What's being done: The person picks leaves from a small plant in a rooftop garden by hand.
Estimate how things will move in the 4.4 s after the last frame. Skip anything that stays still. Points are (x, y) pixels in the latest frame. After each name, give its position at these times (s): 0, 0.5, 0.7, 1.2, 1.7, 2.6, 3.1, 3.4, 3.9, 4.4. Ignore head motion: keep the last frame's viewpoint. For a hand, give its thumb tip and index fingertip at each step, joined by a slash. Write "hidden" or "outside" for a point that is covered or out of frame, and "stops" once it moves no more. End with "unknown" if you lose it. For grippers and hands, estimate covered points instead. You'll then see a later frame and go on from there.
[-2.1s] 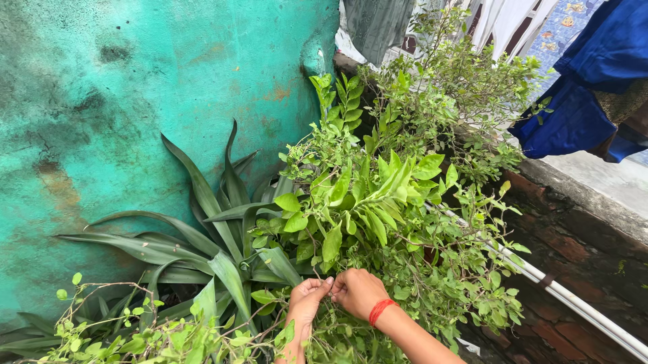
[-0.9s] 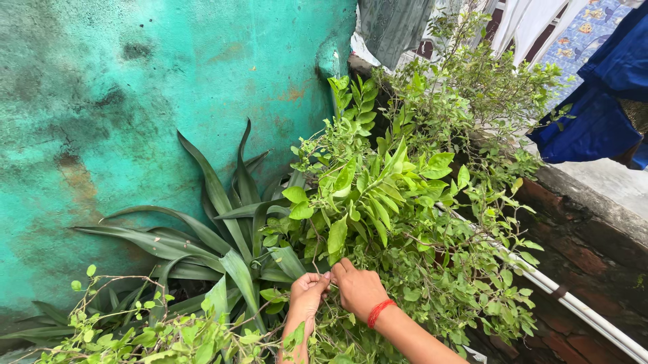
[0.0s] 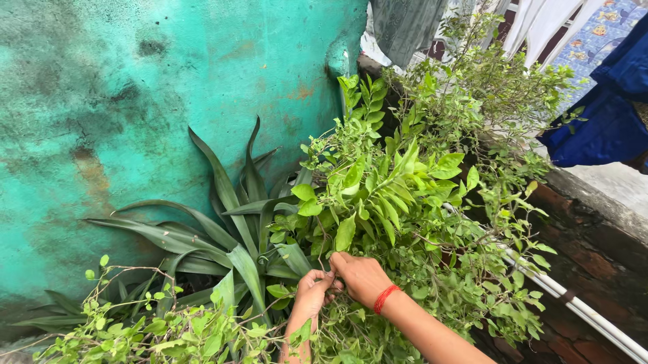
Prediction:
small-leaved tulsi branch: (337, 295) (338, 302) (336, 304) (339, 300) (338, 297) (334, 292) (333, 289) (333, 288) (334, 295) (361, 288)
left hand: (332, 272)/(329, 278) (332, 275)/(330, 280) (325, 277)/(324, 283) (332, 271)/(332, 278) (333, 270)/(332, 277) (330, 271)/(330, 275) (325, 269)/(326, 271) (325, 268)/(326, 272) (319, 281)/(324, 281) (309, 272)/(313, 265)
right hand: (343, 279)/(338, 267) (340, 262)/(339, 255) (358, 247)/(355, 241) (344, 289)/(349, 289) (341, 289)/(343, 287) (341, 265)/(342, 264) (339, 259)/(340, 257) (337, 269)/(337, 263) (356, 249)/(357, 241) (419, 251)/(416, 251)

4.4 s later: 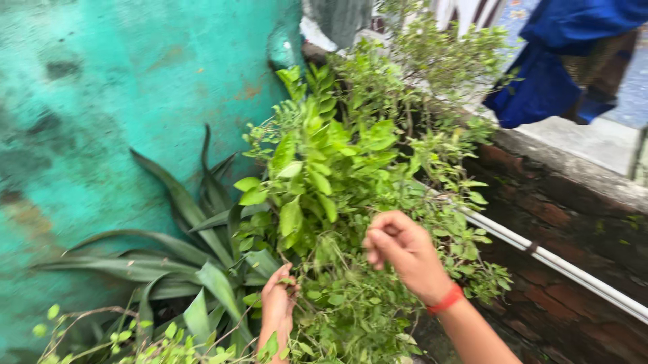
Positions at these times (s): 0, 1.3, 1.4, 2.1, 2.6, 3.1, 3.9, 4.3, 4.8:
small-leaved tulsi branch: (334, 281) (414, 220) (414, 220) (425, 244) (427, 263) (447, 260) (450, 268) (443, 275) (408, 283)
left hand: (286, 274)/(289, 266) (378, 246)/(356, 225) (381, 239)/(362, 220) (423, 270)/(399, 244) (405, 297)/(390, 295) (409, 308)/(405, 303) (404, 304)/(395, 289) (383, 296)/(378, 285) (379, 292)/(375, 284)
right hand: (375, 234)/(373, 235) (555, 203)/(556, 192) (539, 196)/(536, 186) (451, 188)/(444, 182) (475, 254)/(465, 244) (487, 243)/(477, 231) (511, 248)/(507, 246) (530, 248)/(525, 241) (512, 244)/(507, 235)

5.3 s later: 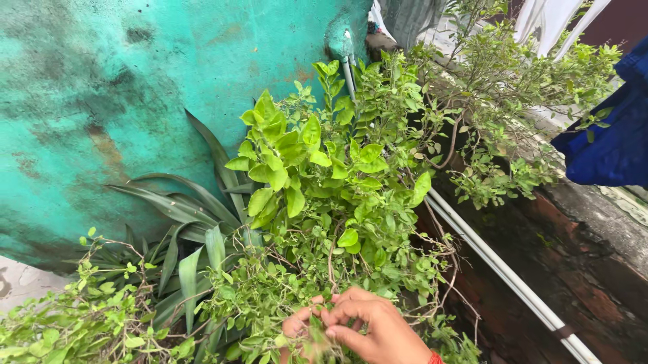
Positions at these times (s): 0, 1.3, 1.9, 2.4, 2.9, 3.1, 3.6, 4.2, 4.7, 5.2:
small-leaved tulsi branch: (316, 329) (304, 286) (301, 285) (311, 282) (316, 273) (316, 274) (325, 281) stops
left hand: (313, 308)/(325, 299) (330, 318)/(316, 296) (324, 309)/(318, 299) (338, 311)/(334, 295) (334, 303)/(335, 295) (334, 303)/(335, 289) (343, 309)/(344, 301) (331, 308)/(335, 306) (350, 311)/(347, 293) (345, 309)/(341, 295)
right hand: (333, 333)/(327, 322) (337, 306)/(330, 297) (340, 290)/(334, 302) (342, 307)/(339, 303) (353, 296)/(344, 300) (354, 294)/(343, 296) (350, 307)/(345, 299) (362, 296)/(352, 295) (358, 305)/(350, 299) (356, 312)/(350, 295)

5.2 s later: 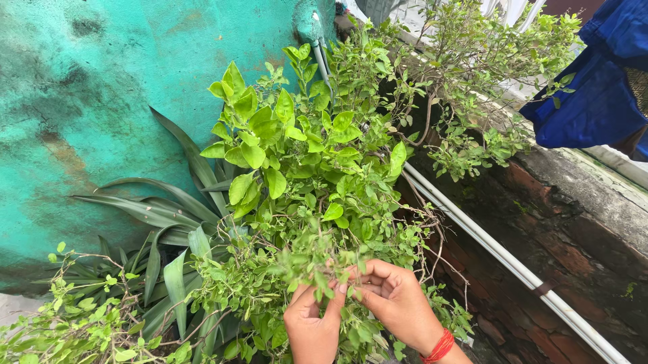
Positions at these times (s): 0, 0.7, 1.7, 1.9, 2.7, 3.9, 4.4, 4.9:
small-leaved tulsi branch: (322, 263) (325, 268) (319, 266) (327, 261) (332, 262) (331, 261) (337, 256) (348, 258)
left hand: (342, 291)/(337, 277) (345, 296)/(340, 281) (329, 288)/(327, 283) (319, 291)/(323, 303) (337, 290)/(332, 272) (330, 286)/(330, 273) (337, 299)/(338, 272) (346, 312)/(343, 278)
right hand: (353, 292)/(345, 275) (356, 292)/(350, 280) (352, 284)/(347, 276) (357, 278)/(352, 268) (346, 291)/(346, 281) (356, 287)/(352, 285) (340, 306)/(336, 301) (345, 295)/(343, 290)

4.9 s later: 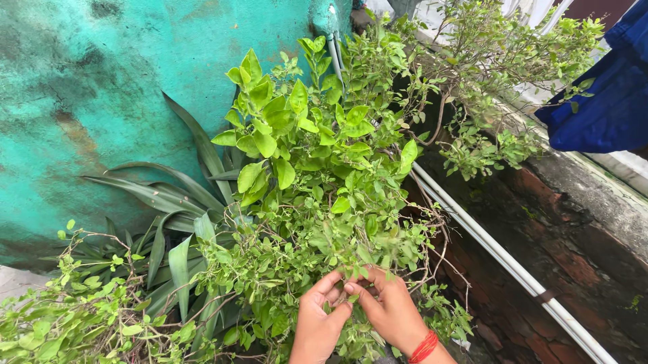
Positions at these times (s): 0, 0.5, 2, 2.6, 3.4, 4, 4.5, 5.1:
small-leaved tulsi branch: (354, 251) (361, 250) (356, 248) (355, 253) (344, 257) (342, 264) (340, 267) (334, 268)
left hand: (350, 305)/(349, 271) (349, 298)/(336, 281) (344, 291)/(345, 288) (352, 281)/(355, 285) (348, 280)/(352, 281) (348, 280)/(351, 271) (345, 282)/(349, 275) (332, 286)/(337, 291)
right hand: (350, 288)/(349, 282) (348, 287)/(345, 286) (356, 284)/(352, 291) (362, 291)/(364, 302) (361, 290)/(357, 292) (362, 293)/(351, 295) (371, 302)/(350, 294) (384, 300)/(380, 294)

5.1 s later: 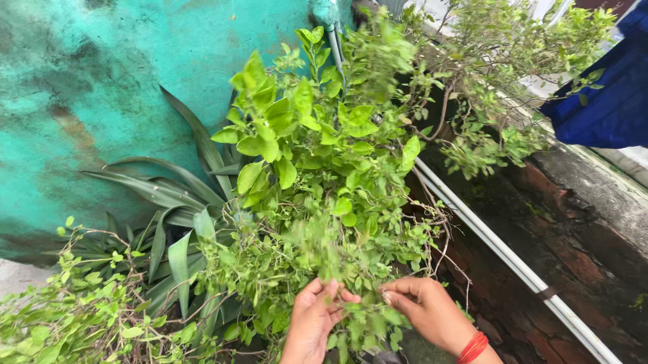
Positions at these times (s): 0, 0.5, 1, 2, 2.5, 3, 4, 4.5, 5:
small-leaved tulsi branch: (336, 265) (365, 271) (368, 277) (334, 315) (344, 316) (332, 308) (327, 285) (349, 278) (339, 274)
left hand: (333, 283)/(339, 289) (353, 286)/(356, 292) (353, 288)/(357, 294) (327, 304)/(333, 295) (339, 303)/(346, 301) (349, 298)/(345, 301) (343, 300)/(326, 266) (333, 287)/(335, 272) (335, 286)/(336, 275)
right hand: (387, 298)/(382, 292) (386, 298)/(377, 287) (387, 297)/(377, 294) (340, 330)/(334, 315) (352, 321)/(348, 310) (354, 317)/(346, 309) (346, 286)/(339, 281) (359, 272)/(356, 265) (352, 267)/(348, 265)

